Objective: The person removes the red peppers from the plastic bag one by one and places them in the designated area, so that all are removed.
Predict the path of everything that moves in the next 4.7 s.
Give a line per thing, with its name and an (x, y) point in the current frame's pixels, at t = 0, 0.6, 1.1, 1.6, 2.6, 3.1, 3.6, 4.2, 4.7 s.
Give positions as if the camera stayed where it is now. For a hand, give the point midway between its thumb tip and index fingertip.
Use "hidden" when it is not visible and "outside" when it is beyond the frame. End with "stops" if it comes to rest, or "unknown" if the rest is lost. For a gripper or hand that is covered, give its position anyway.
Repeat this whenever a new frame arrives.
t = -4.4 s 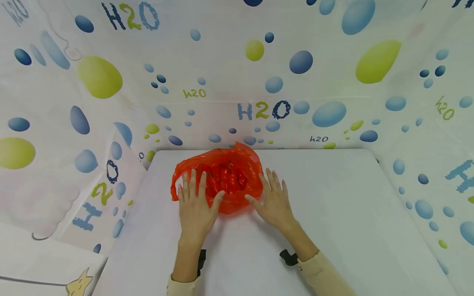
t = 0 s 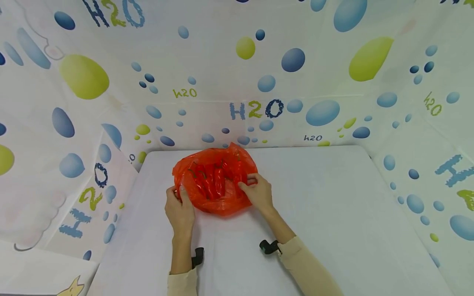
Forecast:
red chili pepper: (240, 173) (254, 169) (265, 169) (276, 168) (291, 169) (297, 170) (295, 173) (298, 172) (300, 173)
right hand: (237, 180) (249, 175) (261, 173) (272, 171) (287, 172) (293, 173) (293, 175) (296, 174) (298, 174)

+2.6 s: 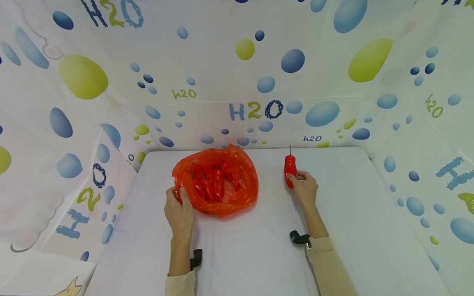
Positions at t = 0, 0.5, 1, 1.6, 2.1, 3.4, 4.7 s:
red chili pepper: (290, 170) (296, 171) (295, 174) (298, 174) stops
right hand: (287, 173) (293, 174) (292, 176) (295, 175) (298, 175) (268, 168) (234, 179)

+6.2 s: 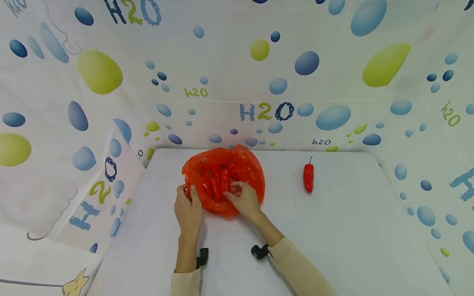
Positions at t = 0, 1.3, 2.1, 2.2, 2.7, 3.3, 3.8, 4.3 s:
red chili pepper: (225, 183) (225, 181) (225, 180) (225, 180) (226, 179) (228, 177) (231, 174) (241, 171)
right hand: (223, 190) (220, 191) (223, 190) (223, 190) (224, 188) (226, 186) (230, 183) (237, 181)

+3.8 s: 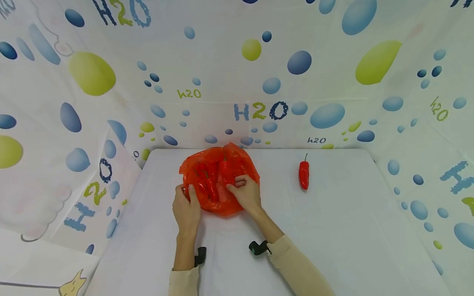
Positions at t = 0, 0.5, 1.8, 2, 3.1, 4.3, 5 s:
red chili pepper: (227, 173) (236, 170) (263, 167) (269, 167) (290, 171) (296, 175) (294, 176)
right hand: (226, 183) (233, 180) (259, 174) (264, 173) (284, 177) (293, 181) (299, 179)

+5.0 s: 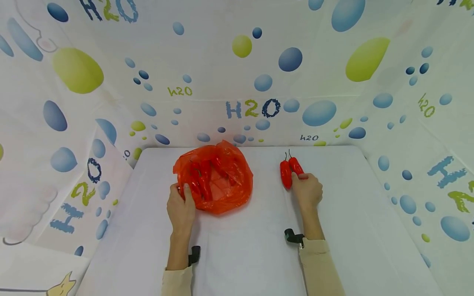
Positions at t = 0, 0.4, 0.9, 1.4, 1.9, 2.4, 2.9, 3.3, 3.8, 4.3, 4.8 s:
right hand: (291, 176) (285, 172) (266, 167) (243, 169) (226, 178) (212, 188) (207, 193) (204, 198) stops

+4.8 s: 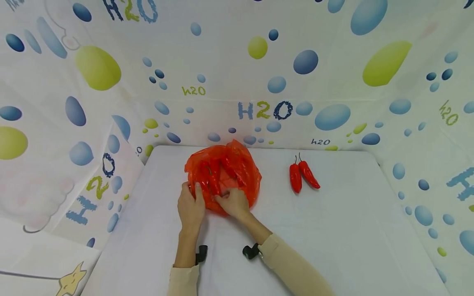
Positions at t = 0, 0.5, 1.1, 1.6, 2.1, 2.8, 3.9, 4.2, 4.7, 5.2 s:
red chili pepper: (214, 184) (215, 183) (216, 182) (221, 178) (228, 174) (239, 170) (264, 165) (269, 167) (276, 171) (283, 174)
right hand: (213, 198) (213, 197) (214, 194) (218, 188) (224, 185) (235, 180) (258, 173) (263, 175) (270, 178) (276, 180)

